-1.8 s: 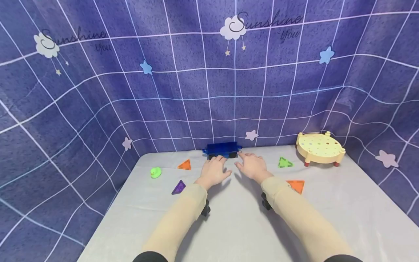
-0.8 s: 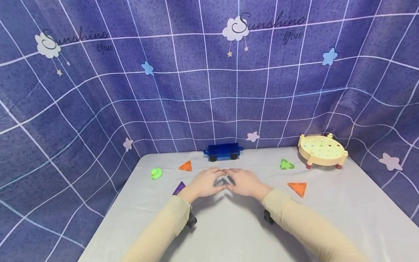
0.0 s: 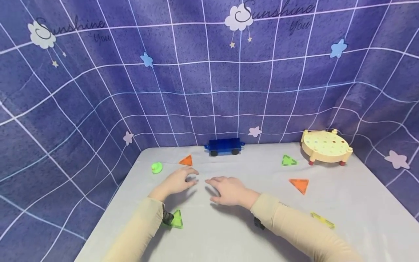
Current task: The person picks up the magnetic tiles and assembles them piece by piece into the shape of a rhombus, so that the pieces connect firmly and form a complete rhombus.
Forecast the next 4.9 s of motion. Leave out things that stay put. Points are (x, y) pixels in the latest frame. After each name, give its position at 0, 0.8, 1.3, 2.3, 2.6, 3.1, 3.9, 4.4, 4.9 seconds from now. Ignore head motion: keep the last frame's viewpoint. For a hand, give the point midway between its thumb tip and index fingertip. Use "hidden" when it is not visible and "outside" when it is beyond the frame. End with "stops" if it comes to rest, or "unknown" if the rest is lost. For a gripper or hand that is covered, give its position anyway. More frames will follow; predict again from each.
purple triangular magnetic tile: hidden (182, 182) (183, 183) (202, 189) (208, 190) (215, 191) (223, 188) stops
green triangular magnetic tile: (176, 220) (176, 220) (177, 219) (225, 194) (236, 188) stops
left hand: (193, 178) (179, 182) (180, 183) (200, 188) (206, 189) (212, 189) (220, 188) (221, 184) (222, 183)
right hand: (204, 190) (184, 216) (183, 225) (229, 201) (239, 196) (234, 188) stops

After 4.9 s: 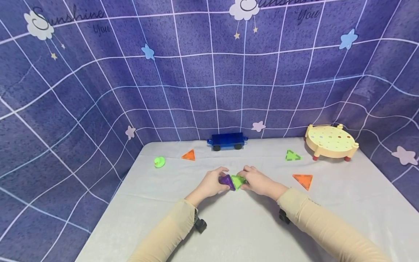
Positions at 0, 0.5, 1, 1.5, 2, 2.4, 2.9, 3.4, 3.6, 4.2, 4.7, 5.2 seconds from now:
purple triangular magnetic tile: (227, 181) (227, 179) (229, 177) (230, 175) (234, 174) stops
orange triangular magnetic tile: (189, 156) (189, 156) (189, 156) (189, 156) (189, 156) (189, 156) (190, 155) (191, 156) (193, 159) (202, 171) (206, 173) (209, 177)
left hand: (225, 178) (224, 176) (224, 175) (225, 174) (221, 172) (206, 165) (186, 157) (186, 161) (187, 165) (197, 176) (204, 175) (207, 179)

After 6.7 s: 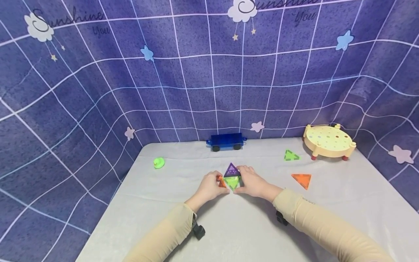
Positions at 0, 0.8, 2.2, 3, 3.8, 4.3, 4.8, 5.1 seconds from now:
purple triangular magnetic tile: (232, 170) (233, 171) (235, 174) (219, 173) (193, 171) stops
green triangular magnetic tile: (232, 182) (234, 182) (235, 182) (220, 180) (195, 179) stops
orange triangular magnetic tile: (222, 182) (225, 179) (228, 178) (212, 178) (187, 176) stops
left hand: (222, 184) (224, 182) (226, 180) (211, 179) (186, 177) (184, 174) (213, 190) (216, 192)
right hand: (231, 179) (231, 179) (232, 182) (238, 179) (251, 178) (263, 181) (274, 185) (280, 184)

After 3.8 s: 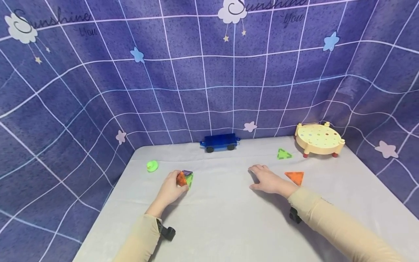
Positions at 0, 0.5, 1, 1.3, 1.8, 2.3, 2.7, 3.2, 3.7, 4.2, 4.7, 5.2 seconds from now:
orange triangular magnetic tile: (296, 177) (296, 177) (296, 177) (296, 177) (290, 175) (264, 179) (245, 181) (244, 184) stops
yellow triangular magnetic tile: hidden hidden (316, 215) (316, 215) (316, 215) (316, 215) (316, 215) (316, 215) (316, 215) (316, 215) (316, 214) (313, 206)
left hand: (180, 180) (178, 176) (208, 191) (211, 193) (211, 194) (213, 193) (214, 193) (220, 192) (230, 187) (236, 188) (236, 188) unknown
right hand: (245, 177) (257, 180) (268, 184) (274, 183) (269, 186) unknown

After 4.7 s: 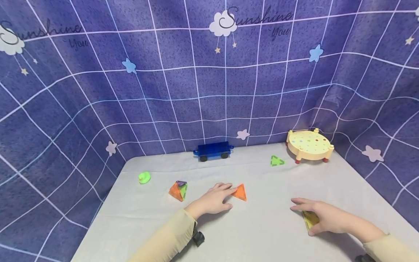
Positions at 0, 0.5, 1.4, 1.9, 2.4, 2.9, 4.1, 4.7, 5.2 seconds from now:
yellow triangular magnetic tile: (310, 219) (307, 211) (271, 195) (257, 190) (257, 190) (250, 188) (242, 187) stops
right hand: (294, 221) (291, 216) (258, 200) (245, 194) (250, 190) (245, 190) (237, 185) (234, 183) (233, 183)

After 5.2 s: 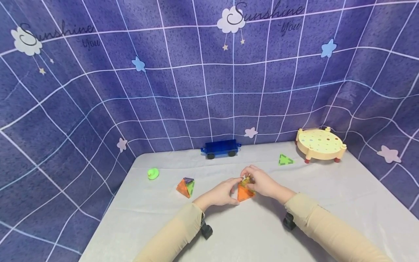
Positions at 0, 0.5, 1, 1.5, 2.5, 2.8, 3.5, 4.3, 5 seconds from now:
orange triangular magnetic tile: (244, 194) (245, 193) (245, 194) (245, 193) (236, 189) stops
yellow triangular magnetic tile: (247, 183) (248, 183) (247, 184) (247, 185) (234, 179) stops
green cut-out triangular magnetic tile: (285, 160) (285, 160) (285, 160) (280, 161) (262, 179) (262, 179) (257, 179) (248, 184) (246, 183)
left hand: (237, 191) (237, 191) (237, 191) (237, 191) (231, 187) (230, 186) stops
right hand: (240, 182) (245, 182) (265, 167) (271, 165) (255, 185) (255, 179) (252, 180) (242, 184) (239, 183)

